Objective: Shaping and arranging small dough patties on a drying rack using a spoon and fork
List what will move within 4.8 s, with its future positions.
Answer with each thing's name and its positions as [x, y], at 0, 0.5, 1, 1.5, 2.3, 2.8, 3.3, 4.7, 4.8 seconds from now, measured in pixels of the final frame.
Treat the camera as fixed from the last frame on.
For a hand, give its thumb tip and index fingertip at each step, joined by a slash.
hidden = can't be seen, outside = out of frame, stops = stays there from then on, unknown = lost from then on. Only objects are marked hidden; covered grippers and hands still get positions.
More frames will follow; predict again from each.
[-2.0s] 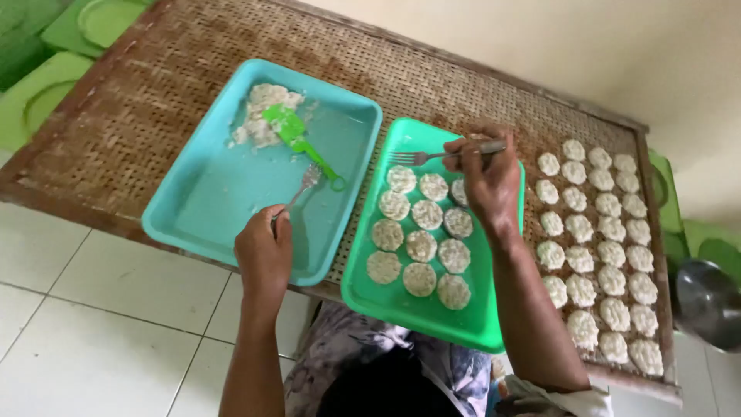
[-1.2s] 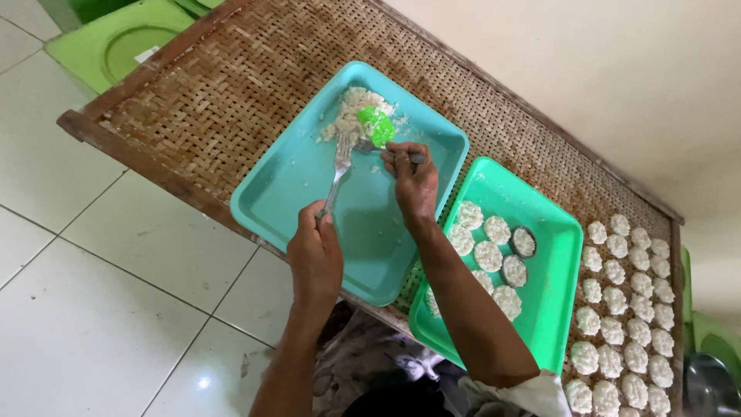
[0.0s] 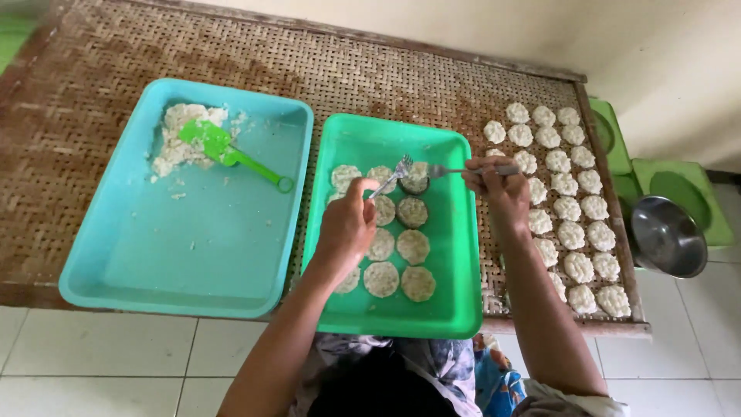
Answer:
large metal fork: [383, 185] [390, 188] [382, 193] [379, 212] [374, 225] [373, 228] [375, 225] [385, 233] [384, 232]
small metal fork: [469, 170] [464, 171] [471, 178] [459, 206] [467, 211] [462, 211] [463, 209] [456, 219] [457, 220]
left hand: [373, 206]/[379, 186] [381, 206]/[386, 191] [372, 209]/[376, 195] [363, 230]/[372, 216] [354, 243]/[363, 230] [354, 247]/[362, 233] [358, 242]/[365, 229] [369, 251]/[378, 236] [366, 250]/[375, 236]
right hand: [490, 170]/[486, 167] [484, 167]/[478, 165] [493, 175]/[490, 172] [475, 206]/[466, 202] [487, 213]/[477, 211] [484, 209]/[472, 208] [487, 205]/[477, 204] [477, 217]/[468, 215] [477, 219]/[468, 216]

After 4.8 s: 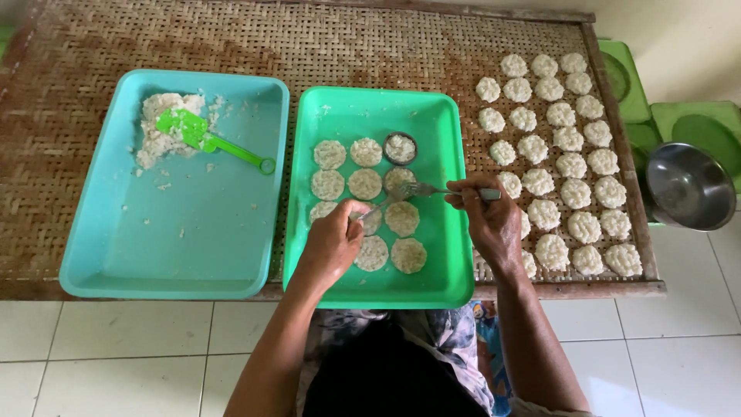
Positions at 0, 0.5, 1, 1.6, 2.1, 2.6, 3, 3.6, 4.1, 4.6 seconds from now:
large metal fork: [375, 210] [368, 206] [360, 170] [370, 165] [365, 164] [359, 162] [367, 168] [356, 159] [360, 162] [369, 168]
small metal fork: [449, 191] [460, 184] [450, 150] [451, 142] [445, 138] [441, 141] [454, 148] [440, 142] [438, 141] [456, 146]
left hand: [357, 229]/[367, 214] [350, 225]/[358, 213] [349, 189]/[355, 175] [362, 182]/[367, 171] [357, 180]/[360, 169] [351, 181]/[356, 167] [359, 183]/[363, 172] [347, 177]/[352, 165] [349, 181]/[354, 168] [360, 185]/[365, 175]
right hand: [471, 189]/[461, 186] [482, 181]/[474, 179] [471, 142]/[466, 140] [476, 137]/[468, 134] [469, 133]/[458, 131] [461, 131]/[454, 134] [482, 141]/[466, 143] [462, 136]/[448, 137] [461, 134]/[449, 135] [481, 140]/[467, 140]

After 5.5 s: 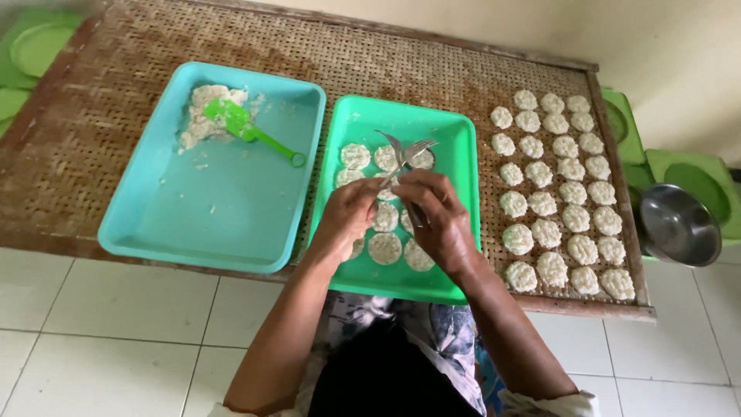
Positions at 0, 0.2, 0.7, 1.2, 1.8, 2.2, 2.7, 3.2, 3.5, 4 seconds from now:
large metal fork: [390, 175] [376, 179] [244, 238] [220, 258] [230, 212] [231, 204] [231, 195] [230, 192] [221, 191] [218, 189]
small metal fork: [408, 177] [393, 181] [271, 239] [261, 255] [261, 265] [265, 259] stops
dark ring mold: [420, 159] [420, 159] [420, 159] [420, 159] [420, 159] [420, 159] [429, 158] [434, 157] [432, 129] [281, 192]
left hand: [376, 184]/[385, 185] [362, 199]/[368, 193] [225, 265]/[234, 255] [200, 287]/[214, 267] [218, 245]/[222, 217] [216, 234]/[222, 209] [217, 226]/[220, 201] [215, 225]/[217, 200] [207, 226]/[202, 198] [211, 225]/[192, 196]
right hand: [407, 192]/[393, 188] [390, 200]/[378, 195] [273, 262]/[259, 259] [259, 273]/[242, 270] [273, 282]/[250, 272] [264, 258]/[255, 252] [427, 165]/[425, 135] [420, 172]/[425, 141] [424, 142]/[423, 115] [275, 216]/[268, 171]

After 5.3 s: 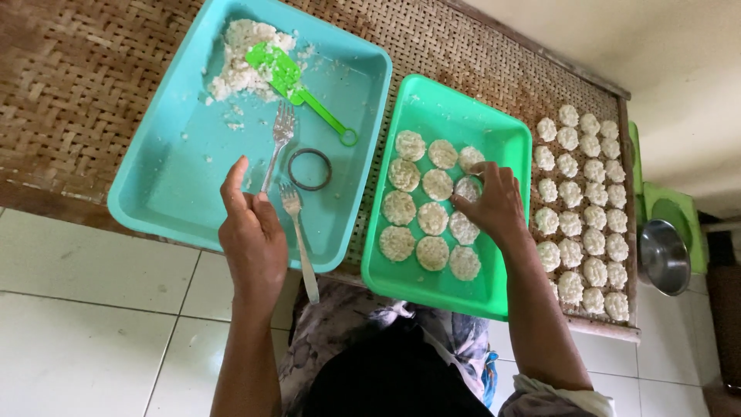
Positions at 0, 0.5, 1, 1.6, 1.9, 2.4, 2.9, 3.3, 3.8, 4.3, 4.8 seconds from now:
large metal fork: [273, 160] [276, 158] [239, 153] [250, 145] [266, 129] [244, 107] [281, 126] [234, 130] [286, 122] [221, 110] [221, 132]
green plastic spatula: [300, 94] [300, 94] [300, 94] [297, 82] [297, 81] [324, 107] [319, 95] [348, 92] [319, 90] [328, 86] [322, 96]
dark ring mold: [468, 190] [471, 192] [392, 147] [284, 148] stops
left hand: [253, 199]/[238, 159] [256, 198]/[241, 159] [225, 200]/[209, 163] [229, 173]/[238, 149] [240, 161]/[249, 135] [218, 140]/[230, 116] [258, 155]/[270, 129] [219, 164]/[227, 138] [264, 163]/[273, 127] [207, 135]/[215, 113] [198, 155]/[212, 132]
right hand: [453, 199]/[476, 171] [485, 186]/[486, 171] [402, 137]/[399, 122] [325, 102]/[320, 85] [336, 105]/[325, 85] [364, 126]/[355, 103] [353, 119]/[341, 104] [383, 120]/[372, 109] [350, 113]/[338, 100] [366, 110]/[355, 95] [368, 133]/[346, 105]

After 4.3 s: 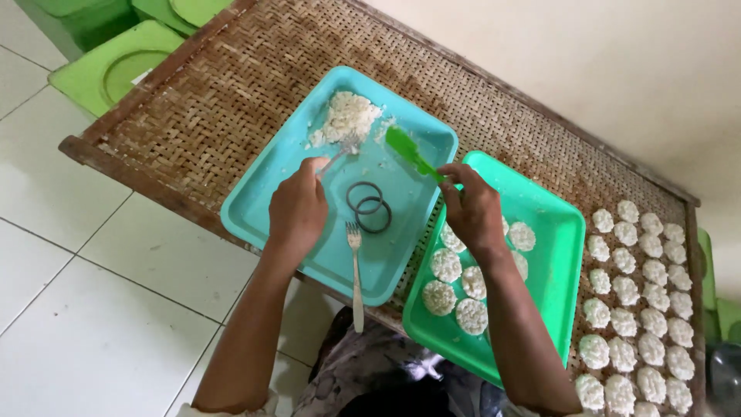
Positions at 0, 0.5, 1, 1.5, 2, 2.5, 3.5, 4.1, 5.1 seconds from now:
large metal fork: [329, 164] [323, 181] [335, 172] [310, 198] [342, 244] [450, 309] [438, 297] [427, 288] [443, 337]
green plastic spatula: [419, 161] [414, 168] [374, 174] [401, 179] [434, 257] [585, 374] [554, 353] [584, 332] [584, 350]
left hand: [314, 182]/[323, 166] [302, 195]/[315, 180] [333, 203]/[344, 187] [300, 226]/[309, 228] [330, 282]/[340, 275] [423, 328]/[429, 318] [423, 318]/[422, 302] [406, 305]/[411, 284] [425, 346]/[434, 333]
right hand: [444, 184]/[438, 171] [444, 203]/[430, 177] [406, 212]/[390, 190] [429, 199]/[413, 181] [441, 294]/[445, 263] outside/[581, 407] [547, 388]/[554, 378] [598, 364]/[604, 348] [611, 377]/[591, 349]

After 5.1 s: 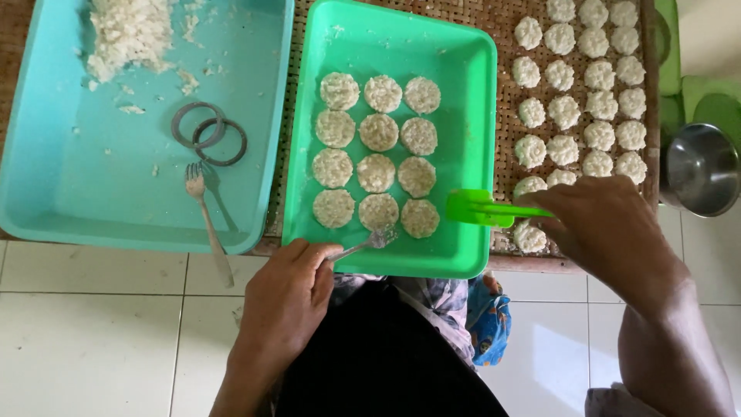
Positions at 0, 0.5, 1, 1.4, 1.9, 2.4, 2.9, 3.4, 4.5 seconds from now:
large metal fork: [347, 251] [344, 258] [336, 253] [277, 227] [281, 228] [282, 207] [279, 207] [279, 206] [291, 168]
green plastic spatula: [504, 210] [448, 192] [451, 199] [434, 188] [417, 188] [402, 98] [385, 91] [358, 74] [417, 73]
left hand: [328, 270]/[336, 252] [322, 277]/[332, 259] [312, 277]/[320, 256] [255, 260]/[256, 236] [267, 252]/[266, 232] [265, 233]/[264, 212] [260, 235]/[263, 214] [258, 238]/[260, 216] [271, 191]/[279, 174]
right hand: [542, 224]/[519, 201] [496, 200]/[473, 190] [503, 200]/[478, 195] [482, 214]/[465, 183] [459, 212]/[441, 180] [445, 101]/[446, 101] [413, 82]/[405, 77] [380, 39]/[372, 55] [456, 69]/[441, 63]

